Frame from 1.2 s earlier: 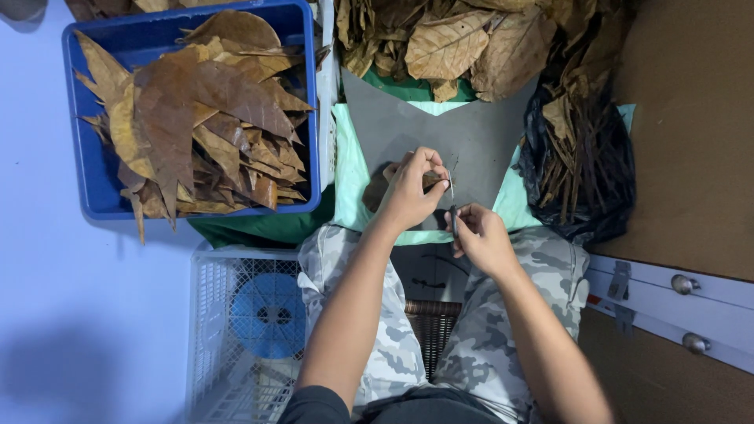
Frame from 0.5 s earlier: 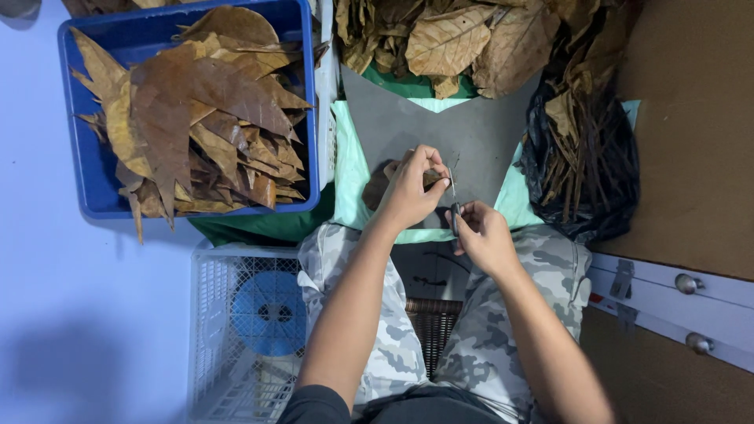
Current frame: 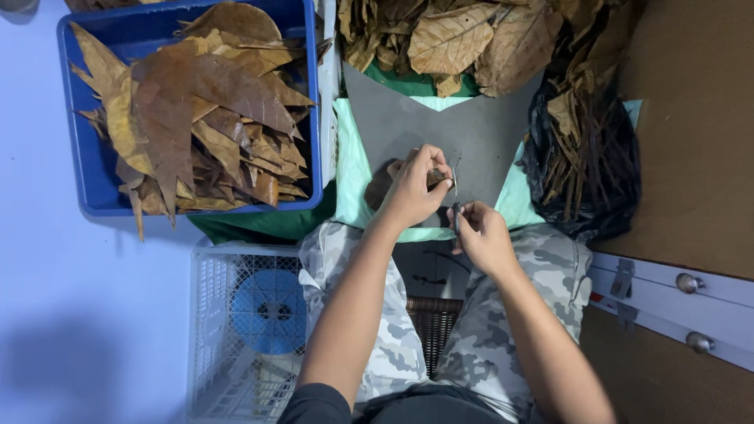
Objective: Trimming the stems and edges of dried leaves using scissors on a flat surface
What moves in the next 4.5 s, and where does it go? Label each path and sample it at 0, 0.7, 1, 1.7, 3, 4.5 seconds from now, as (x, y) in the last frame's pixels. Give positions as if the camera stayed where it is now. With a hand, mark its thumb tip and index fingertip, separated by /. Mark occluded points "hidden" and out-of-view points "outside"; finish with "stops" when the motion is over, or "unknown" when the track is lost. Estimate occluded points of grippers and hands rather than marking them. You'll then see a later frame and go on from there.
black-handled scissors: (456, 206) (457, 207) (456, 207) (452, 205) (462, 172) (468, 172)
small oval brown dried leaf: (424, 175) (423, 176) (423, 175) (423, 174) (421, 150) (440, 150)
left hand: (447, 184)/(442, 168) (446, 183)/(439, 166) (447, 184)/(439, 168) (445, 183)/(438, 168) (450, 194)/(452, 199) (440, 192)/(445, 178)
right hand: (455, 215)/(452, 218) (457, 219)/(457, 218) (455, 217)/(455, 218) (449, 215)/(450, 221) (481, 123)/(486, 116) (469, 197)/(485, 180)

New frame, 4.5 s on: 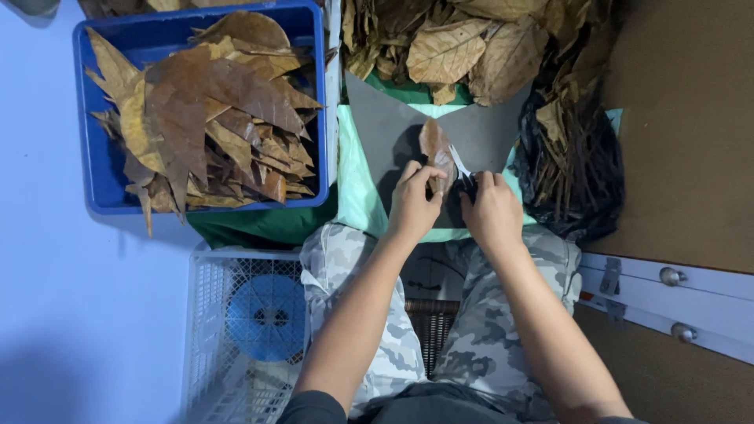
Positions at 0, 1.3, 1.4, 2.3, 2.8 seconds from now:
black-handled scissors: (464, 174) (450, 215) stops
left hand: (438, 193)/(442, 180) (438, 196)/(418, 182) (440, 198)/(419, 184) (440, 189)/(419, 176) (441, 186)/(425, 174)
right hand: (465, 199)/(479, 183) (443, 224)/(438, 230) (446, 223)/(439, 228) (446, 214)/(434, 228) (445, 217)/(430, 222)

